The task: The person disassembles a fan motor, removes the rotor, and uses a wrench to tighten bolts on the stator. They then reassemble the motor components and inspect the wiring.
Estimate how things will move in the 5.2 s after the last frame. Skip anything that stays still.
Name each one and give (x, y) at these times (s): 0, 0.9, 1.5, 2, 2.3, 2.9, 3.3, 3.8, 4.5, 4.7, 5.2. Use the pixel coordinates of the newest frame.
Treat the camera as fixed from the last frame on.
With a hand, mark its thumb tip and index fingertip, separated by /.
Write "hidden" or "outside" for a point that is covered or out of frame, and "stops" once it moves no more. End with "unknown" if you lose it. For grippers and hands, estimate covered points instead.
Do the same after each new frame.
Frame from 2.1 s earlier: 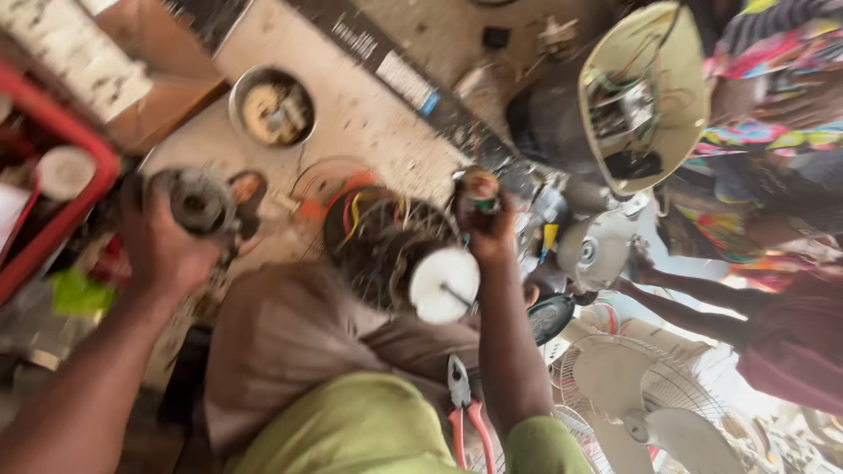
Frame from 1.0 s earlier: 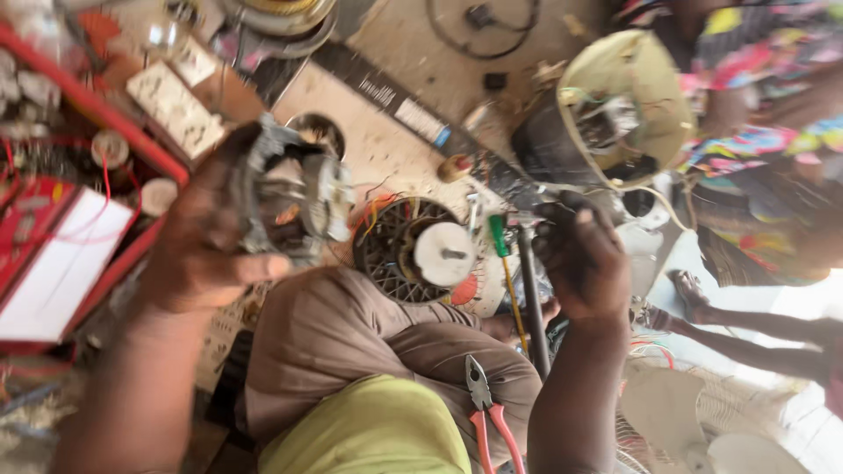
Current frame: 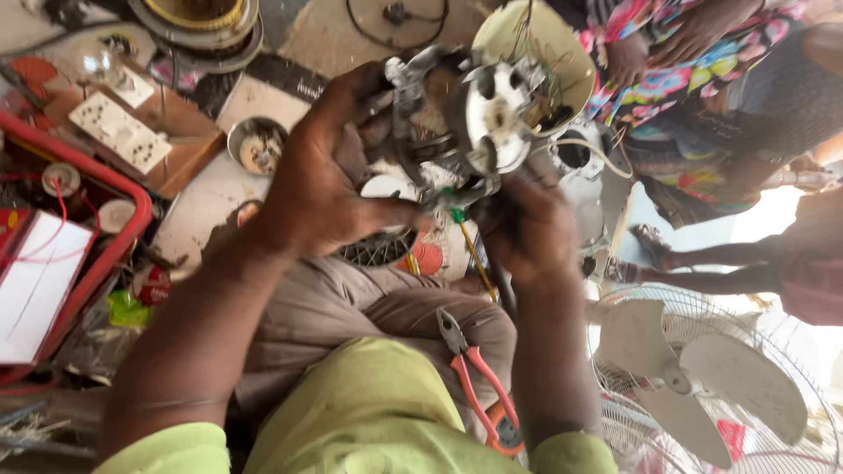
silver motor end bracket: (464, 121) (427, 205) (408, 208) (407, 210) (405, 215) (397, 214) (400, 211) stops
left hand: (415, 225)/(388, 86) (366, 220)/(353, 165) (360, 211)/(365, 195) (362, 211)/(366, 198) (357, 216)/(361, 207) (351, 216)/(352, 211) (355, 214)/(356, 208) (357, 214)/(360, 212) (353, 214)/(361, 210) (353, 212)/(365, 210) (351, 206)/(358, 225)
right hand: (508, 173)/(495, 156) (484, 206)/(472, 207) (457, 203)/(452, 207) (455, 206)/(451, 210) (449, 213)/(445, 218) (440, 212)/(436, 215) (444, 210)/(441, 213) (441, 209)/(438, 209) (446, 206)/(434, 194) stops

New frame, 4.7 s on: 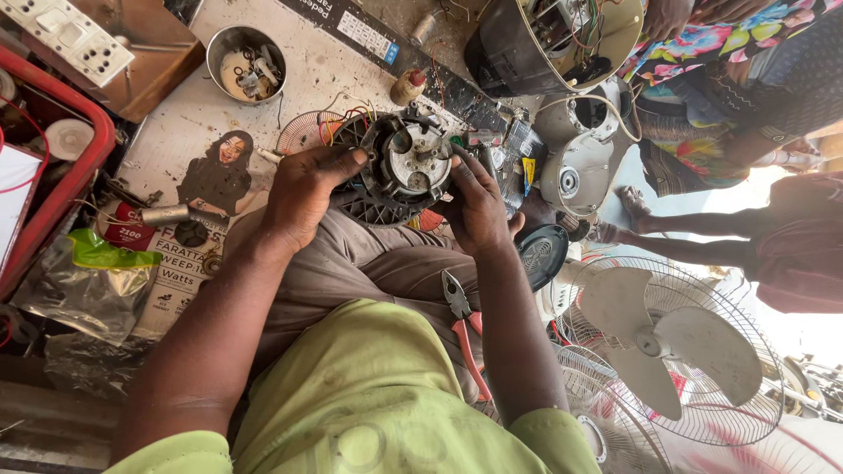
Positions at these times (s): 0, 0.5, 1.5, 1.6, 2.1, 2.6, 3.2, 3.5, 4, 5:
silver motor end bracket: (414, 157) (411, 155) (402, 162) (404, 160) (403, 156) (407, 153) (399, 153) (407, 150) (410, 148) (373, 183)
red-handled pliers: (465, 323) (465, 323) (465, 323) (462, 321) (493, 239) (470, 195) (434, 216) (495, 203) (460, 204) (458, 331)
left hand: (358, 154)/(369, 153) (355, 147)/(360, 169) (348, 150)/(352, 163) (348, 157)/(351, 162) (351, 151)/(354, 157) (356, 147)/(360, 156) (360, 144)/(369, 149) (357, 145)/(361, 150) (357, 155)/(361, 165) (328, 190)/(318, 207)
right hand: (459, 156)/(442, 140) (457, 159)/(441, 141) (485, 357)/(493, 366) (470, 360)/(476, 370) (514, 290)/(503, 243) (468, 237)/(487, 189) (433, 251)/(448, 199) (505, 264)/(518, 207) (479, 224)/(507, 178) (450, 174)/(451, 169)

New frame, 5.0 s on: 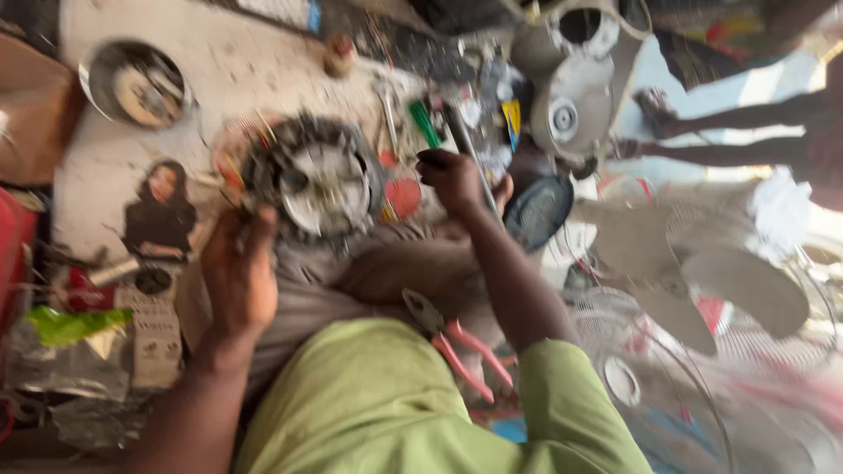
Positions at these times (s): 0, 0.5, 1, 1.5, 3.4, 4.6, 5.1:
silver motor end bracket: (320, 188) (330, 196) (332, 170) (330, 170) (198, 138) (200, 154) (209, 167)
motor with black round base and wires: (312, 182) (314, 182) (317, 178) (314, 176) (281, 175) (277, 181) (296, 205)
long brass-coloured bolt: hidden hidden (410, 164) (374, 159) (219, 116) (213, 139) hidden
left hand: (267, 213)/(265, 230) (272, 222)/(277, 223) (276, 198)/(280, 205) (274, 199)/(278, 208) (253, 209)/(220, 112) (257, 230)/(208, 115) (271, 230)/(212, 104)
right hand: (414, 149)/(417, 140) (424, 131)/(425, 134) (452, 155)/(455, 143) (390, 179)/(379, 166) unknown

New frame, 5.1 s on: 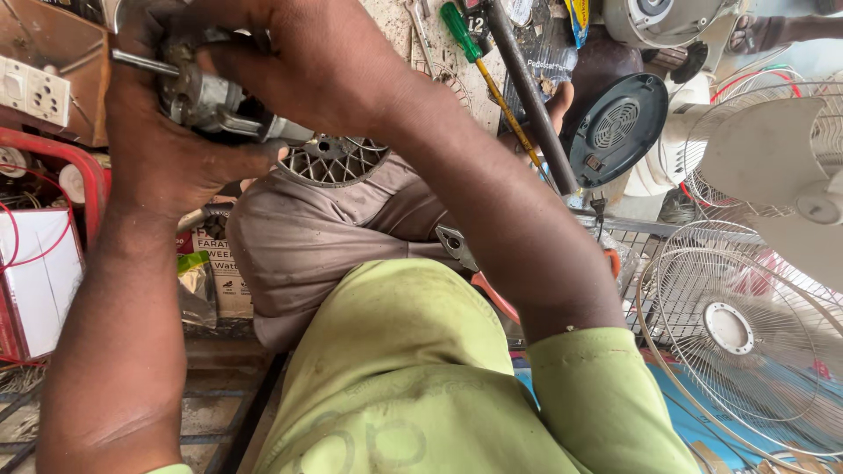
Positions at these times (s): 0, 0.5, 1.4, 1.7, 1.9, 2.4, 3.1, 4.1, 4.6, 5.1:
silver motor end bracket: (205, 92) (209, 90) (330, 95) (328, 95) (333, 93) (338, 91) (337, 89) (347, 74) (348, 78) (340, 70)
motor with black round base and wires: (303, 128) (305, 129) (326, 108) (325, 108) (330, 109) (337, 107) (334, 103) (342, 95) (351, 106) (345, 95)
left hand: (280, 156)/(199, 22) (289, 157)/(208, 17) (381, 152)/(309, 33) (360, 156)/(285, 11) (358, 159)/(299, 27) (367, 151)/(302, 21) (367, 147)/(305, 15) (375, 140)/(311, 20) (377, 132)/(310, 15) (379, 122)/(298, 9)

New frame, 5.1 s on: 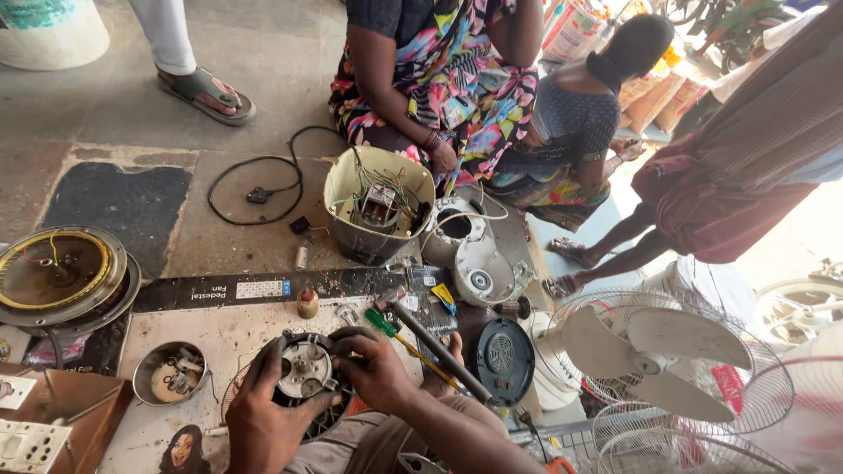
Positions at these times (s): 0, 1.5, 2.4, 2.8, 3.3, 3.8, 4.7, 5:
silver motor end bracket: (303, 370) (305, 368) (303, 367) (297, 390) (299, 397) (320, 376) (320, 368) (319, 366)
long brass-coloured bolt: hidden hidden hidden hidden hidden (386, 291) (289, 378) (290, 377)
left hand: (334, 398)/(276, 341) (331, 392)/(274, 335) (330, 391)/(271, 335) (319, 417)/(269, 355) (324, 431)/(269, 360) (267, 409)/(250, 392) (292, 378)/(304, 371) (293, 375)/(305, 370)
right hand: (338, 363)/(335, 353) (335, 360)/(330, 349) (332, 357)/(325, 343) (336, 372)/(328, 345) (339, 358)/(344, 361) (399, 294)/(395, 290) (310, 359)/(301, 366) (310, 365)/(293, 370)

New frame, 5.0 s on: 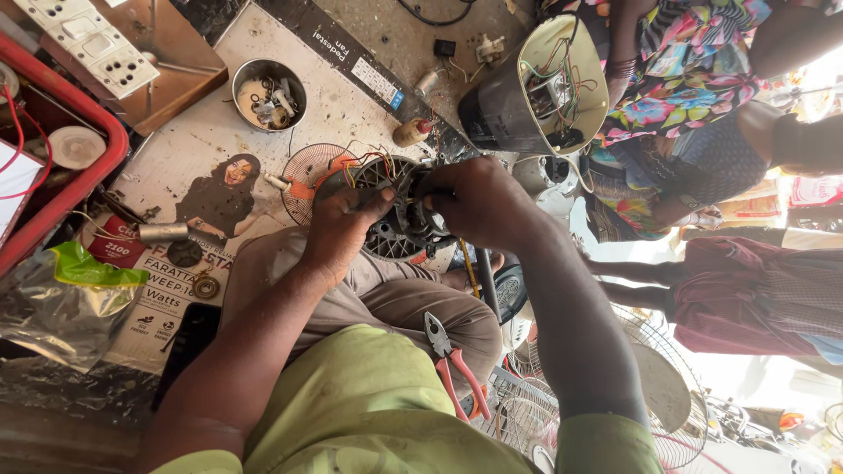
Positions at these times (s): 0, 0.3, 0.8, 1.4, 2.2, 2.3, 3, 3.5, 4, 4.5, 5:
silver motor end bracket: (424, 207) (424, 208) (425, 204) hidden hidden hidden hidden hidden hidden (388, 206) (374, 202)
motor with black round base and wires: (391, 207) (392, 208) (392, 207) (366, 223) (356, 227) (356, 228) (356, 223) (359, 222) (359, 221) (379, 221) (369, 218)
left hand: (388, 194)/(391, 195) (388, 191)/(390, 194) (394, 187)/(388, 209) (371, 140)/(370, 162) (359, 148)/(362, 166) (356, 148)/(360, 167) (340, 154)/(350, 169) (335, 162)/(345, 174) (335, 165)/(344, 178) (337, 191)/(332, 171) (330, 203)/(330, 184)
right hand: (435, 204)/(414, 195) (428, 200)/(419, 190) (430, 209)/(425, 197) (375, 213)/(376, 204) (362, 206)/(360, 186) (356, 201)/(360, 176) (351, 177)/(366, 178) (364, 179)/(371, 180) (359, 189)/(368, 180) (400, 172)/(409, 143) (413, 221)/(410, 203)

